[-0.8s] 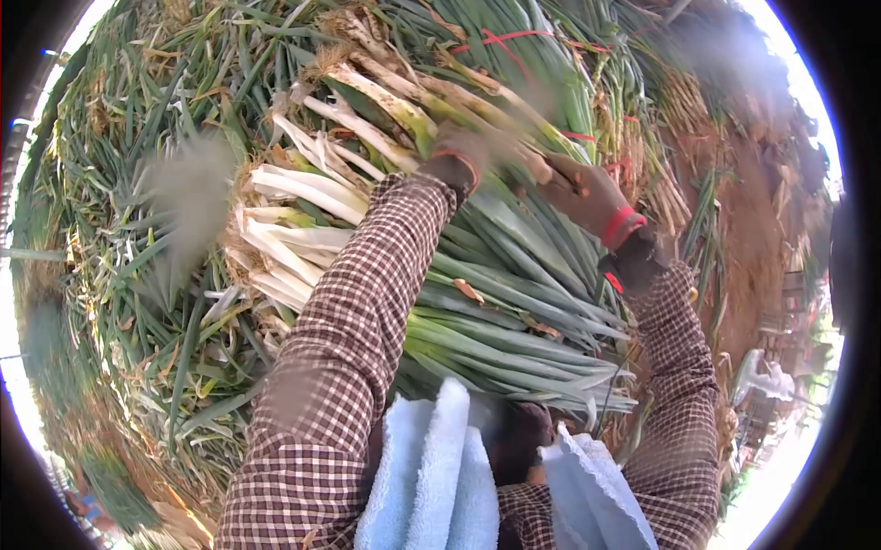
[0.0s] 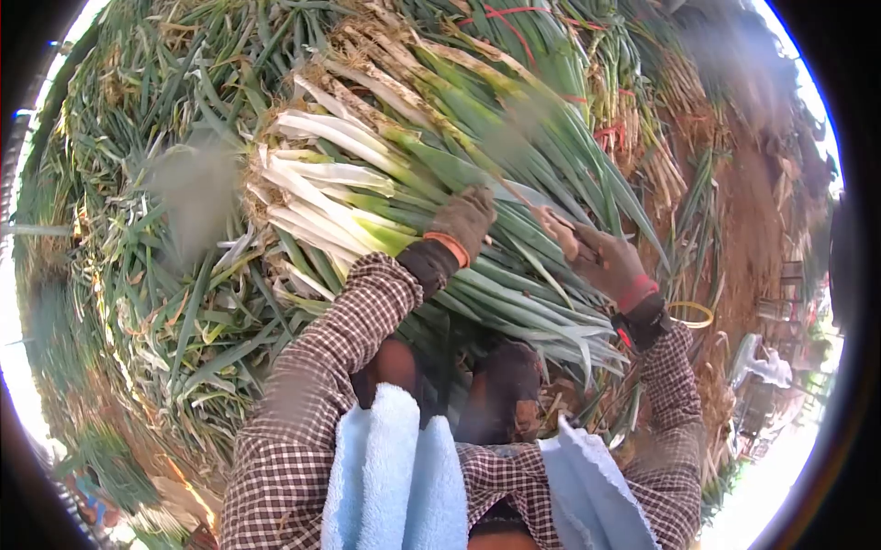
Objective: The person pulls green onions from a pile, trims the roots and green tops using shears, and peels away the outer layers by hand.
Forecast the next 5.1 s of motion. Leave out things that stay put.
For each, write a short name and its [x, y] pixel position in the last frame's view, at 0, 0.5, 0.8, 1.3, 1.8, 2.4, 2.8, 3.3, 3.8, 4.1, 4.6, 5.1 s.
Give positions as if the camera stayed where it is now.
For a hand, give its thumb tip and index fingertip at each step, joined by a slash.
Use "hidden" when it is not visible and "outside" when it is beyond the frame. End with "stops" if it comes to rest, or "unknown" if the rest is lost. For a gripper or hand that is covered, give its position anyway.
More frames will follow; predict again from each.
trimming shears with wrapped handle: [546, 220] [513, 169] [537, 179] [496, 162] [471, 190] [441, 189] [442, 201] [431, 254] [427, 225] [417, 206] [433, 177] [440, 180]
green onion with long white stalk: [438, 162] [427, 146] [443, 134] [436, 137] [409, 154] [413, 183] [435, 236] [414, 246] [407, 245] [410, 241] [435, 239] [440, 243]
left hand: [489, 220]/[494, 201] [482, 153]/[454, 178] [496, 153]/[479, 171] [474, 158]/[459, 166] [447, 165]/[422, 173] [453, 201]/[429, 205] [473, 281]/[444, 274] [432, 293]/[419, 284] [416, 292]/[408, 280] [424, 289]/[408, 280] [449, 283]/[432, 271] [458, 284]/[437, 273]
right hand: [574, 262]/[573, 230] [541, 202]/[543, 186] [565, 221]/[567, 197] [524, 183]/[525, 166] [506, 227]/[509, 207] [463, 225]/[465, 195] [451, 225]/[473, 221] [445, 300]/[464, 277] [437, 264]/[461, 252] [430, 240]/[461, 232] [436, 197]/[464, 194] [441, 199]/[472, 195]

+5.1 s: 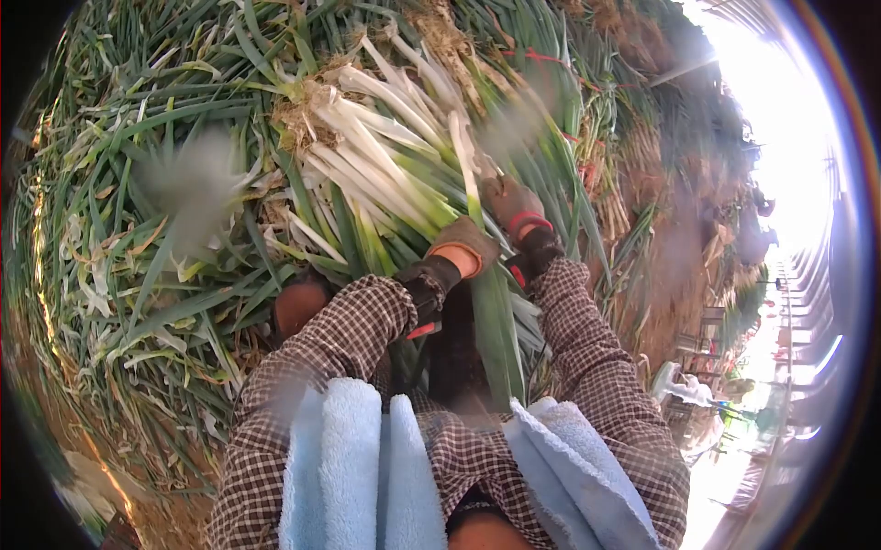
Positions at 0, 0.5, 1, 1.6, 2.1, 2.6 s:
trimming shears with wrapped handle: [483, 165] [494, 168] [531, 179] [559, 163] [550, 201] [512, 187]
green onion with long white stalk: [475, 213] [484, 208] [427, 185] [468, 166] stops
green onion with brownish outer skin: hidden hidden [492, 124] [484, 110] [475, 148] [472, 153]
left hand: [497, 244]/[470, 237] [510, 228]/[505, 222] [458, 204]/[446, 196] [500, 120]/[502, 113] [479, 177]/[500, 173] [480, 183]/[480, 171]
right hand: [486, 179]/[501, 184] [494, 184]/[500, 193] [539, 207]/[543, 208] [565, 178]/[564, 177] [565, 230]/[564, 206] [531, 214]/[532, 202]

